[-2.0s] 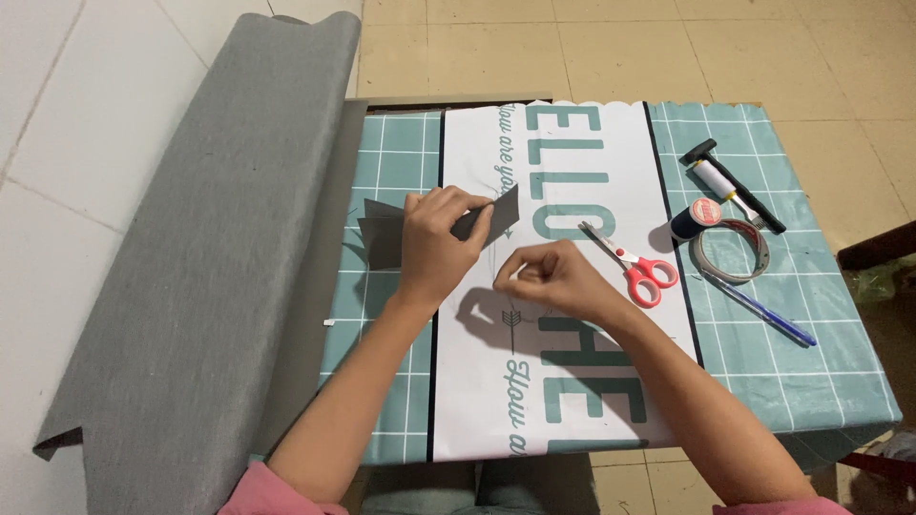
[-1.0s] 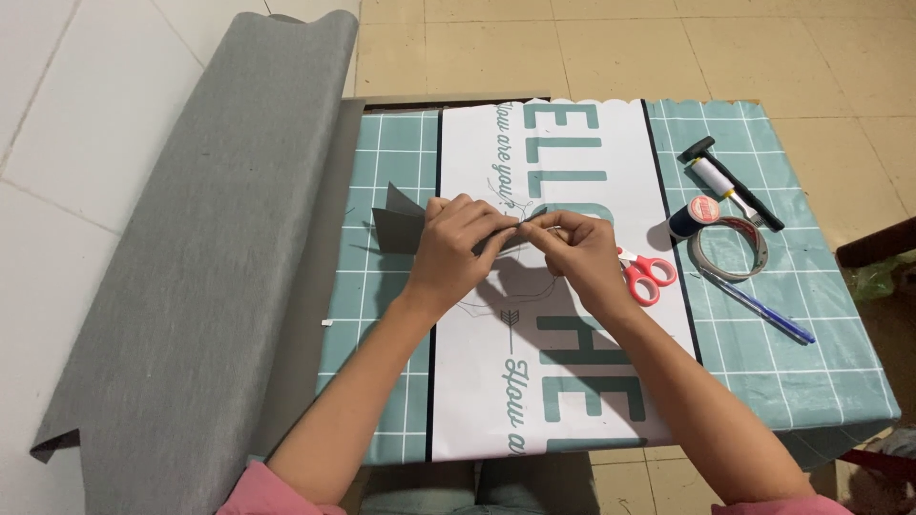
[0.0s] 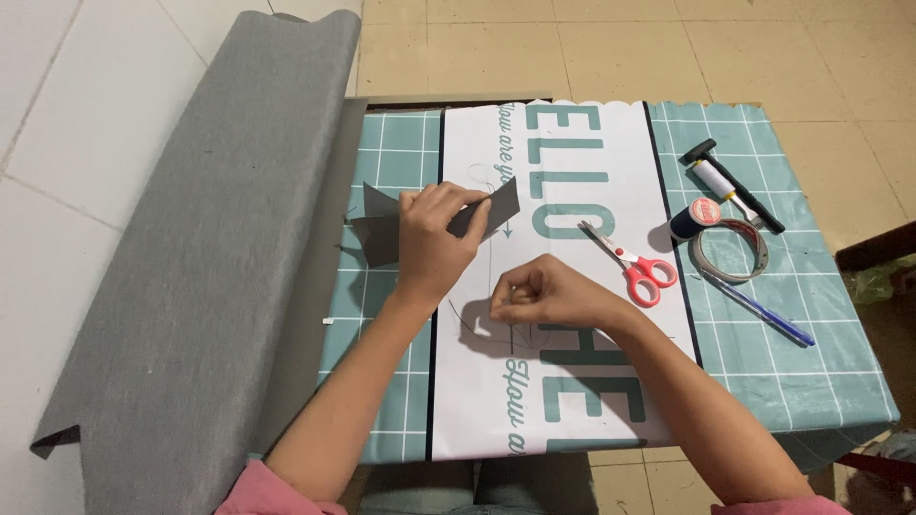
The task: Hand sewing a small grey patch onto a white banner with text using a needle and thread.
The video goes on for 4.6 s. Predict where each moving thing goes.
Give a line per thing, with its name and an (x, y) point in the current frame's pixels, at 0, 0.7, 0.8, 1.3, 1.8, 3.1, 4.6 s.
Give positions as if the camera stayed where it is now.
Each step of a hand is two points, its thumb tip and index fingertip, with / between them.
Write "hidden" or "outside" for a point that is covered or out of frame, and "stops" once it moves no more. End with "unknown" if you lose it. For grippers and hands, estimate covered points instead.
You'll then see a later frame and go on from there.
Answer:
small dark grey fabric patch: (459, 219) (478, 237) (481, 241) (478, 235) (453, 217) (467, 230) (475, 238)
needle with dark thread: (491, 306) (515, 236) (517, 234) (511, 254) (498, 275) (513, 222) (515, 230)
left hand: (488, 199)/(488, 199) (510, 223)/(511, 221) (515, 229)/(515, 226) (510, 220)/(512, 219) (481, 198)/(484, 198) (502, 215)/(503, 211) (510, 225)/(511, 226)
right hand: (494, 323)/(492, 320) (522, 232)/(516, 236) (526, 232)/(521, 235) (516, 255)/(513, 253) (504, 289)/(498, 282) (529, 241)/(517, 225) (529, 242)/(518, 227)

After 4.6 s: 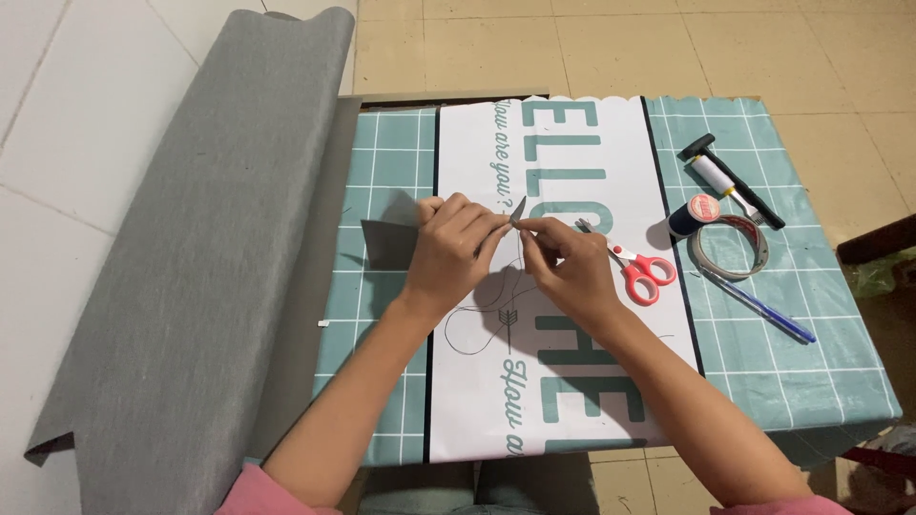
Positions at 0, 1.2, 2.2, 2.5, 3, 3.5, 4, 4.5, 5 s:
needle with dark thread: (512, 227) (520, 228) (527, 234) (527, 232) (527, 233) (541, 228) (572, 225) (550, 234) (525, 238)
left hand: (508, 222)/(508, 223) (512, 228)/(517, 226) (515, 241)/(521, 237) (511, 242)/(519, 236) (514, 246)/(521, 241) (519, 249)/(524, 247) (520, 244)/(519, 240) stops
right hand: (526, 239)/(515, 224) (523, 234)/(517, 239) (531, 217)/(531, 228) (532, 213)/(531, 223) (537, 213)/(537, 227) (572, 194)/(567, 206) (610, 171)/(601, 175) (563, 222)/(556, 210) (531, 241)/(526, 239)

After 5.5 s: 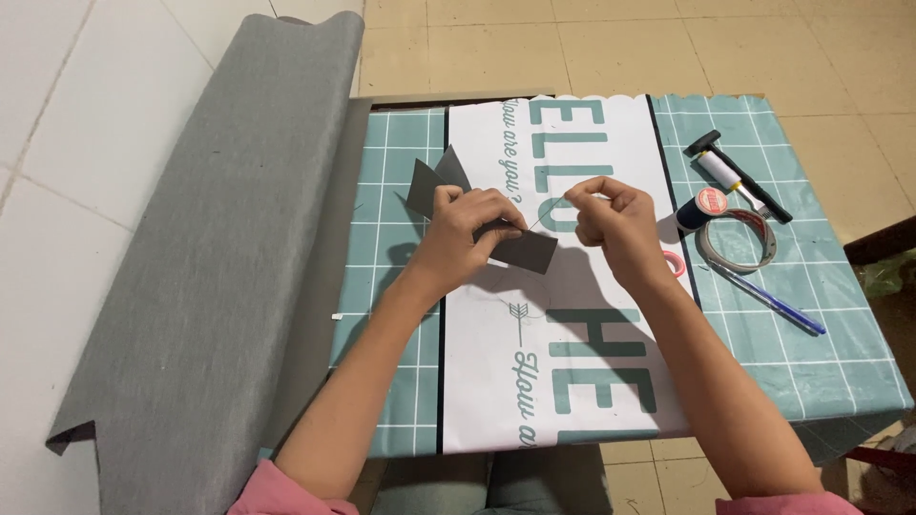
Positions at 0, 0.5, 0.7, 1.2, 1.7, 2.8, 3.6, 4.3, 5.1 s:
small dark grey fabric patch: (488, 227) (488, 227) (489, 229) (487, 228) (487, 227) (489, 230) (489, 232) (482, 223) (469, 209)
needle with dark thread: (564, 200) (584, 201) (563, 223) (537, 223) (579, 191) (538, 222) (564, 229) (551, 209) (587, 176)
left hand: (526, 228)/(525, 231) (524, 227)/(526, 229) (525, 229)/(527, 229) (523, 229)/(524, 229) (524, 227)/(523, 228) (521, 229)/(520, 229) (522, 230)/(521, 230) (518, 221)/(517, 218) (498, 201)/(495, 197)
right hand: (570, 198)/(565, 201) (590, 183)/(586, 172) (560, 211)/(551, 192) (544, 227)/(538, 221) (585, 187)/(584, 184) (545, 224)/(539, 220) (560, 207)/(551, 185) (563, 205)/(553, 199) (601, 173)/(592, 168)

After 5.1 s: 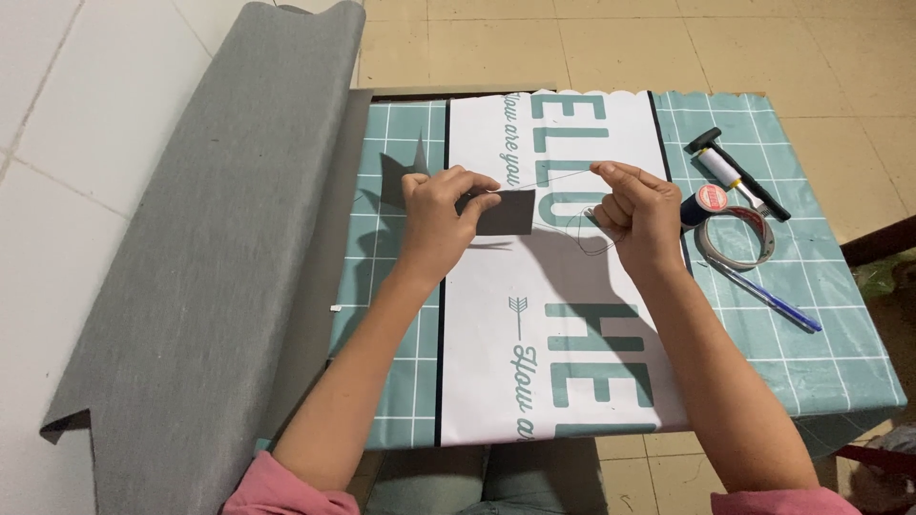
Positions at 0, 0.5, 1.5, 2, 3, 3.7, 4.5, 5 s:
small dark grey fabric patch: (469, 203) (447, 203) (480, 221) (488, 229) (490, 231) (490, 232) (498, 245) (504, 255)
needle with dark thread: (588, 172) (579, 208) (558, 192) (543, 218) (539, 223) (539, 227) stops
left hand: (499, 195)/(496, 191) (474, 189)/(474, 186) (514, 220)/(513, 214) (529, 231)/(530, 225) (530, 230)/(533, 224) (534, 234)/(535, 225) (531, 233)/(531, 226) (527, 239)/(527, 232)
right hand: (603, 168)/(593, 163) (615, 185)/(585, 168) (565, 189)/(561, 192) (546, 213)/(540, 212) (544, 216)/(537, 219) (545, 219)/(539, 225) stops

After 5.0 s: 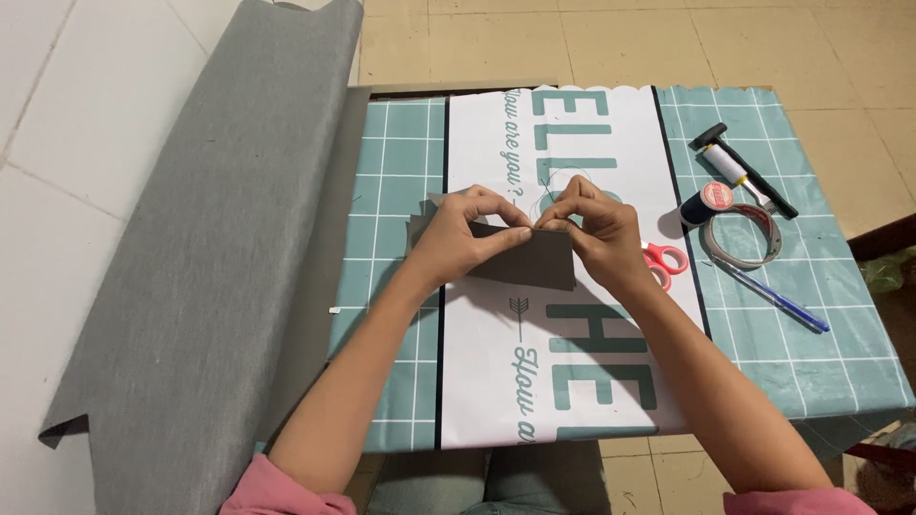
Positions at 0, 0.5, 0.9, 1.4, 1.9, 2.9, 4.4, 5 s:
small dark grey fabric patch: (504, 252) (506, 258) (505, 264) (461, 208) (492, 236) (483, 240) (477, 225) (490, 238)
needle with dark thread: (534, 225) (538, 221) (538, 234) (583, 178) (530, 212) (526, 214) (512, 235) (529, 215)
left hand: (527, 235)/(527, 228) (532, 240)/(533, 235) (532, 246)/(532, 239) (494, 179)/(492, 182) (526, 221)/(528, 218) (518, 216)/(526, 213) (501, 197)/(500, 198) (523, 218)/(520, 212)
right hand: (542, 220)/(539, 225) (545, 213)/(542, 219) (542, 224)/(544, 229) (599, 173)/(585, 175) (528, 218)/(530, 235) (535, 228)/(536, 252) (526, 231)/(513, 235) (532, 218)/(534, 217)

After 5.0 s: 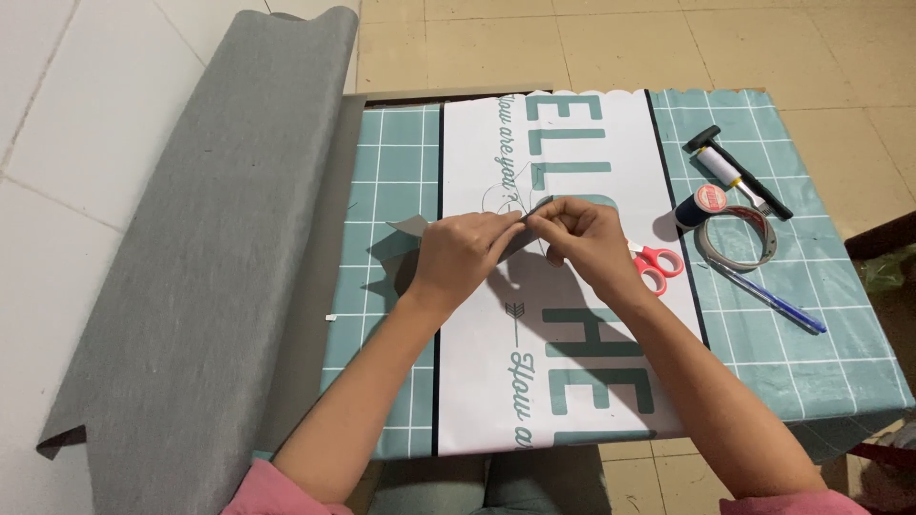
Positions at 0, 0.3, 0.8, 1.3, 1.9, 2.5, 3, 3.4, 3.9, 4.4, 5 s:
small dark grey fabric patch: (487, 243) (483, 235) (467, 222) (479, 227) (482, 235) (476, 229) (473, 221) (474, 224) (481, 233) (467, 219) (457, 212)
needle with dark thread: (525, 220) (521, 232) (503, 271) (523, 223) (525, 221) (514, 249) (509, 322) (511, 243) (516, 240) (511, 273) (515, 238)
left hand: (519, 223)/(516, 218) (513, 210)/(513, 206) (491, 195)/(492, 195) (507, 205)/(506, 203) (515, 212)/(512, 210) (505, 206)/(505, 204) (494, 197)/(494, 197) (500, 201)/(497, 201) (509, 211)/(506, 212) (491, 197)/(490, 197) (480, 189)/(479, 187)
right hand: (528, 224)/(530, 222) (524, 234)/(525, 230) (512, 279)/(507, 277) (532, 219)/(526, 227) (530, 222)/(527, 221) (516, 258)/(514, 256) (511, 336)/(515, 336) (517, 236)/(513, 252) (522, 243)/(519, 244) (511, 274)/(512, 280) (520, 239)/(513, 242)

